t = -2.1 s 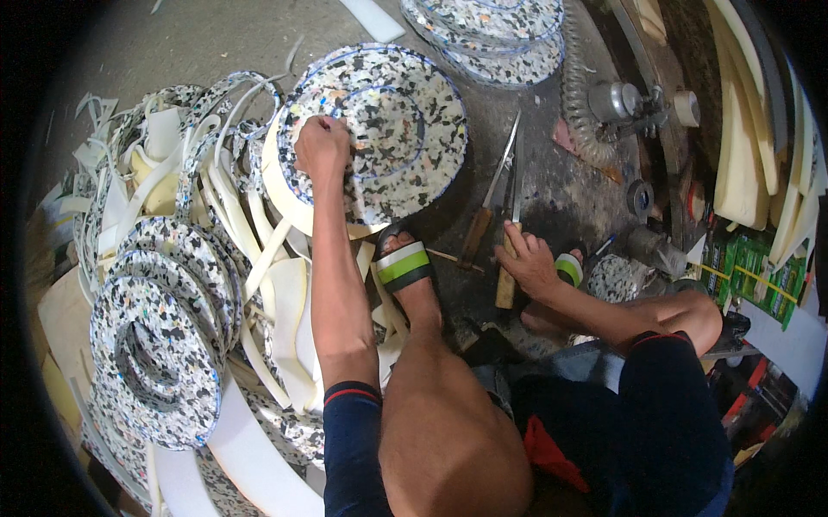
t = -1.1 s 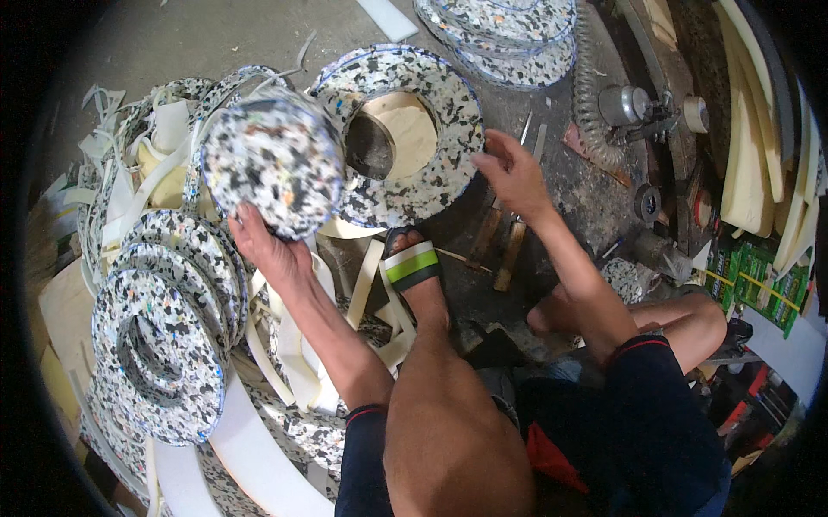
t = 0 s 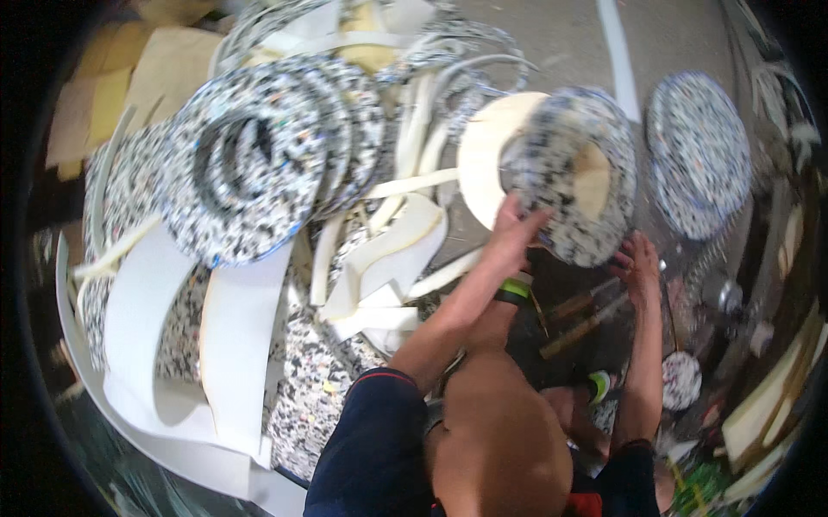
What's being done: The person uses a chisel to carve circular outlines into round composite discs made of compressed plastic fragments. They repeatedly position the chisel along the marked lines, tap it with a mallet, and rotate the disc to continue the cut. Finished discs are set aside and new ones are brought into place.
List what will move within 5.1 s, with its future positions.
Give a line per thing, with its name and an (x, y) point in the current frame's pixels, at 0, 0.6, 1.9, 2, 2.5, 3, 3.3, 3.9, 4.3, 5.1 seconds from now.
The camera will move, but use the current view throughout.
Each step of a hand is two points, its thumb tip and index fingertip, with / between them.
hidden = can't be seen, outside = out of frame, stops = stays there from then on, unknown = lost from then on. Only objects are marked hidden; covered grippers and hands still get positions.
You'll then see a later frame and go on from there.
speckled foam ring: (572, 176) (247, 82) (253, 135) stops
large speckled foam disc with blue circles: (701, 142) (701, 142) (692, 143) (627, 150) (527, 167) (529, 169) (524, 166) (514, 164) (523, 168) (528, 171)
long knife with dark wooden handle: (590, 296) (590, 296) (590, 296) (590, 296) (599, 290) (594, 290) (617, 293) (644, 301) (656, 267) (629, 127)
left hand: (550, 212)/(542, 193) (200, 244)/(206, 213) (480, 205)/(480, 190) (485, 201)/(474, 183) (473, 195)/(456, 177) (470, 195)/(452, 180) (467, 197)/(449, 184) (469, 209)/(455, 204) (502, 234)/(490, 231) (537, 162)/(529, 127)
right hand: (636, 233)/(634, 233) (499, 216)/(492, 178) (717, 220)/(705, 212) (649, 248)/(651, 223) (568, 300)/(582, 296) (563, 304)/(589, 299) (593, 317)/(616, 302) (635, 347)/(648, 315) (675, 334)/(688, 304) (640, 130)/(649, 103)

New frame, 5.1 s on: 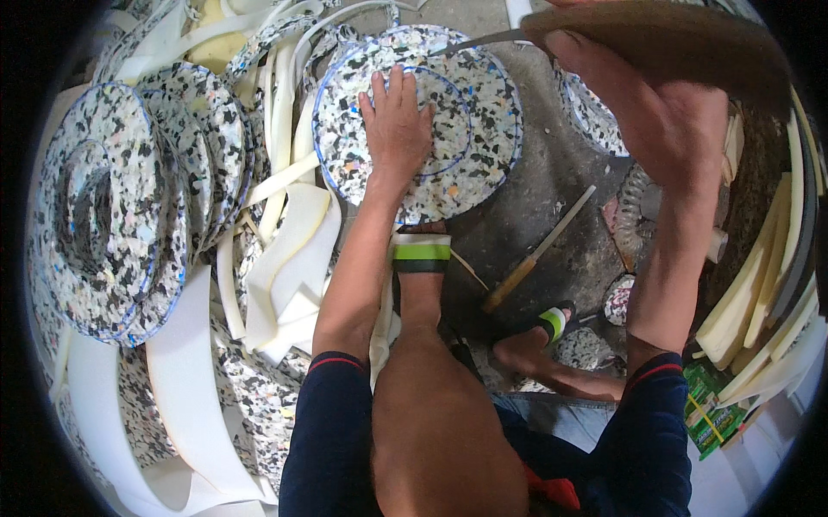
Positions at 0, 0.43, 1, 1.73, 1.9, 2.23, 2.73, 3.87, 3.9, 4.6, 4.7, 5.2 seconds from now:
large speckled foam disc with blue circles: (417, 123) (417, 123) (417, 123) (417, 123) (417, 123) (417, 123) (417, 123) (416, 123) (415, 124) (422, 125) (417, 124) (397, 129)
long knife with dark wooden handle: (550, 28) (454, 27) (404, 14) (342, 8) (341, 5) outside (380, 8) outside outside outside (428, 4) (462, 34)
left hand: (426, 110)/(409, 74) (431, 107)/(412, 75) (432, 106)/(410, 74) (433, 106)/(409, 74) (432, 106)/(409, 74) (432, 106)/(409, 74) (432, 107)/(408, 74) (402, 87)/(356, 60) (402, 87)/(356, 60) (365, 60)/(335, 68) (370, 51)/(343, 53) (411, 81)/(385, 52)
right hand: (551, 49)/(561, 12) (494, 35)/(491, 3) (470, 36)/(458, 2) (429, 27)/(434, 6) (431, 28)/(440, 9) (436, 22)/outside (433, 26)/(445, 7) (460, 14)/outside (460, 13)/outside (490, 29)/(489, 11) (503, 30)/(495, 10) (487, 55)/(487, 40)

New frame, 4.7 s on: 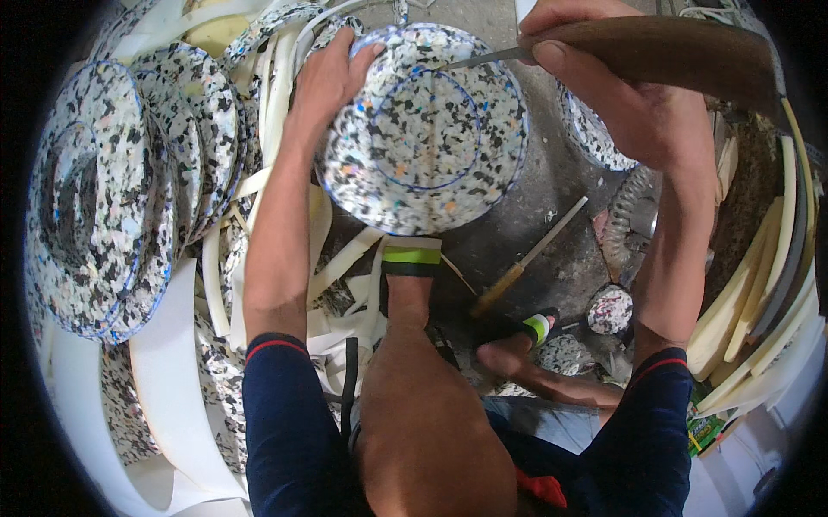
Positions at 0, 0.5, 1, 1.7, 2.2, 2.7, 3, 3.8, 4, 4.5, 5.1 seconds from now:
large speckled foam disc with blue circles: (423, 129) (403, 132) stops
long knife with dark wooden handle: (546, 48) (543, 61) (540, 62) (511, 52) (507, 47) (485, 67) (509, 66) (509, 72) (521, 79) (518, 86) (513, 92)
left hand: (379, 46)/(350, 45) (417, 80)/(394, 48) (425, 81)/(397, 46) unknown
right hand: (538, 50)/(532, 26) (513, 71)/(515, 54) (511, 67)/(517, 68) (482, 66)/(488, 64) (479, 57)/(486, 54) (456, 77)/(455, 66) (479, 73)/(484, 65) (473, 75)/(475, 65) (491, 83)/(490, 75) (488, 92)/(491, 82) (479, 90)/(482, 85)

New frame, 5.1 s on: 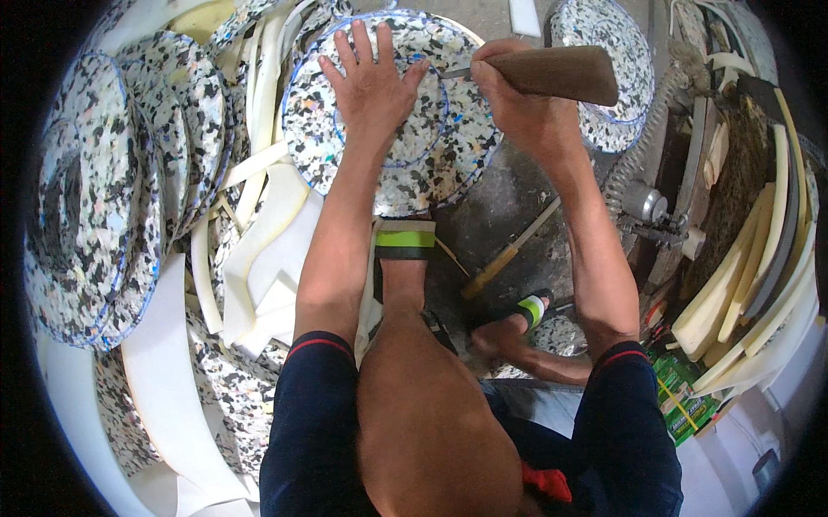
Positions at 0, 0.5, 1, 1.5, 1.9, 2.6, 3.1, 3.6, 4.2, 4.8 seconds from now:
large speckled foam disc with blue circles: (392, 112) (392, 112) (392, 112) (392, 112) (392, 112) (422, 113) (410, 112) (413, 91) (407, 79) (441, 84)
long knife with dark wooden handle: (505, 69) (510, 79) (516, 93) (522, 103) (527, 108) (661, 272) (511, 193) (518, 192) stops
long knife with light wooden handle: (515, 246) (515, 246) (515, 246) (515, 246) (515, 246) (515, 246) (515, 246) (514, 244) (612, 223) (631, 173)
left hand: (425, 61)/(383, 27) (422, 62)/(382, 27) (422, 62)/(383, 25) (422, 61)/(382, 25) (422, 62)/(382, 25) (321, 122)/(286, 117) (328, 182)/(332, 182) (276, 69)/(269, 62) (336, 127)/(300, 130) (346, 82)/(322, 67)
right hand: (473, 65)/(476, 60) (481, 77)/(484, 65) (490, 90)/(496, 84) (500, 98)/(500, 95) (501, 101)/(501, 97) (655, 249)/(666, 229) (500, 216)/(508, 197) (499, 262)/(491, 249) (612, 246)/(624, 217) (640, 203)/(657, 157)

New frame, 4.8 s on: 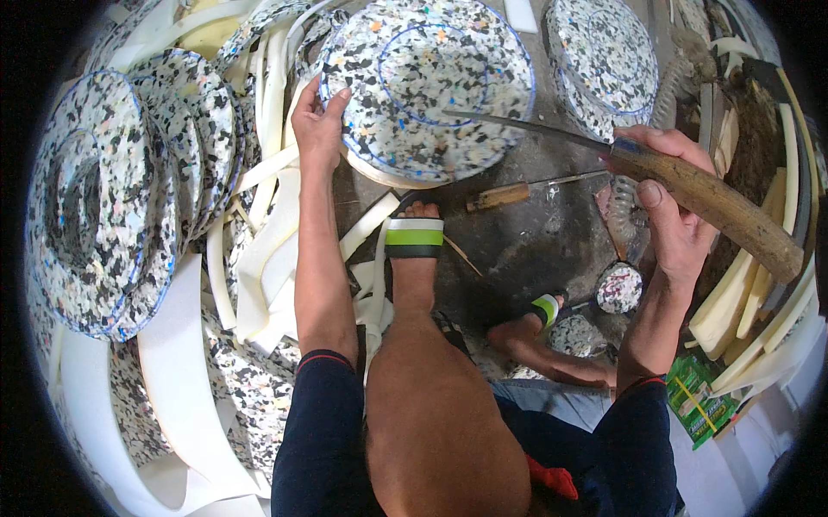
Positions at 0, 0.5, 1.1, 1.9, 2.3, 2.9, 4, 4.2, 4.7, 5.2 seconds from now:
long knife with light wooden handle: (621, 154) (579, 157) (511, 148) (490, 134) (478, 134) (490, 137) (452, 123) (464, 123) (454, 121) (444, 112)
left hand: (348, 88)/(326, 75) (418, 140)/(364, 92) (414, 141)/(365, 96) (434, 147)/(379, 104) (434, 146)/(380, 101) (436, 145)/(379, 102) (433, 143)/(380, 100) (433, 143)/(380, 101) (438, 142)/(380, 101) (441, 141)/(381, 101)
right hand: (636, 185)/(648, 135) (592, 185)/(597, 139) (523, 173)/(512, 128) (494, 152)/(489, 120) (476, 145)/(469, 119) (496, 152)/(493, 125) (450, 141)/(445, 122) (470, 137)/(464, 109) (461, 142)/(454, 113) (453, 129)/(452, 104)

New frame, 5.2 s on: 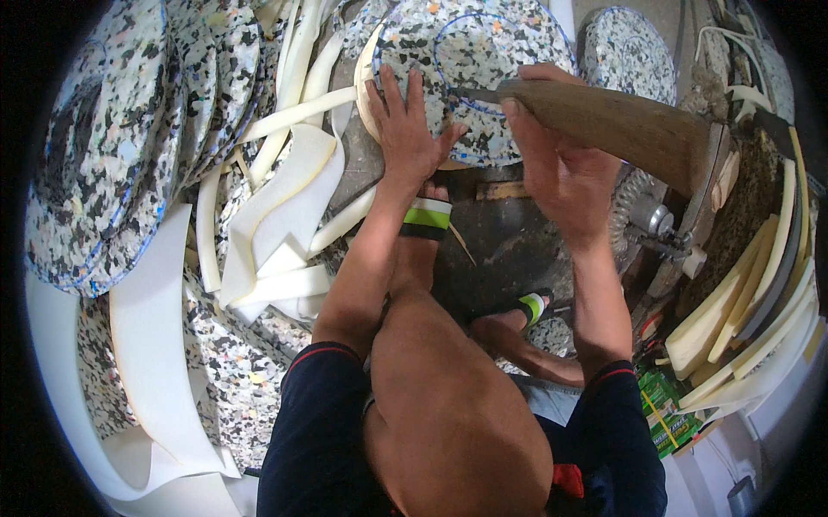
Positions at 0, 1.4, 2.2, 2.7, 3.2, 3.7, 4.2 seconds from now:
large speckled foam disc with blue circles: (476, 70) (476, 70) (476, 70) (476, 70) (476, 70) (476, 70) (498, 81)
long knife with light wooden handle: (520, 96) (495, 65) (502, 59) (494, 47) (487, 52) (491, 50) (525, 101)
left hand: (467, 125)/(414, 73) (462, 126)/(417, 72) (461, 127)/(417, 73) (462, 128)/(417, 74) (462, 126)/(419, 72) (454, 125)/(417, 74) (427, 113)/(401, 92)
right hand: (512, 114)/(518, 90) (475, 69)/(488, 46) (486, 67)/(501, 44) (471, 48)/(485, 31) (469, 48)/(485, 32) (465, 49)/(487, 38) (510, 108)/(519, 92)

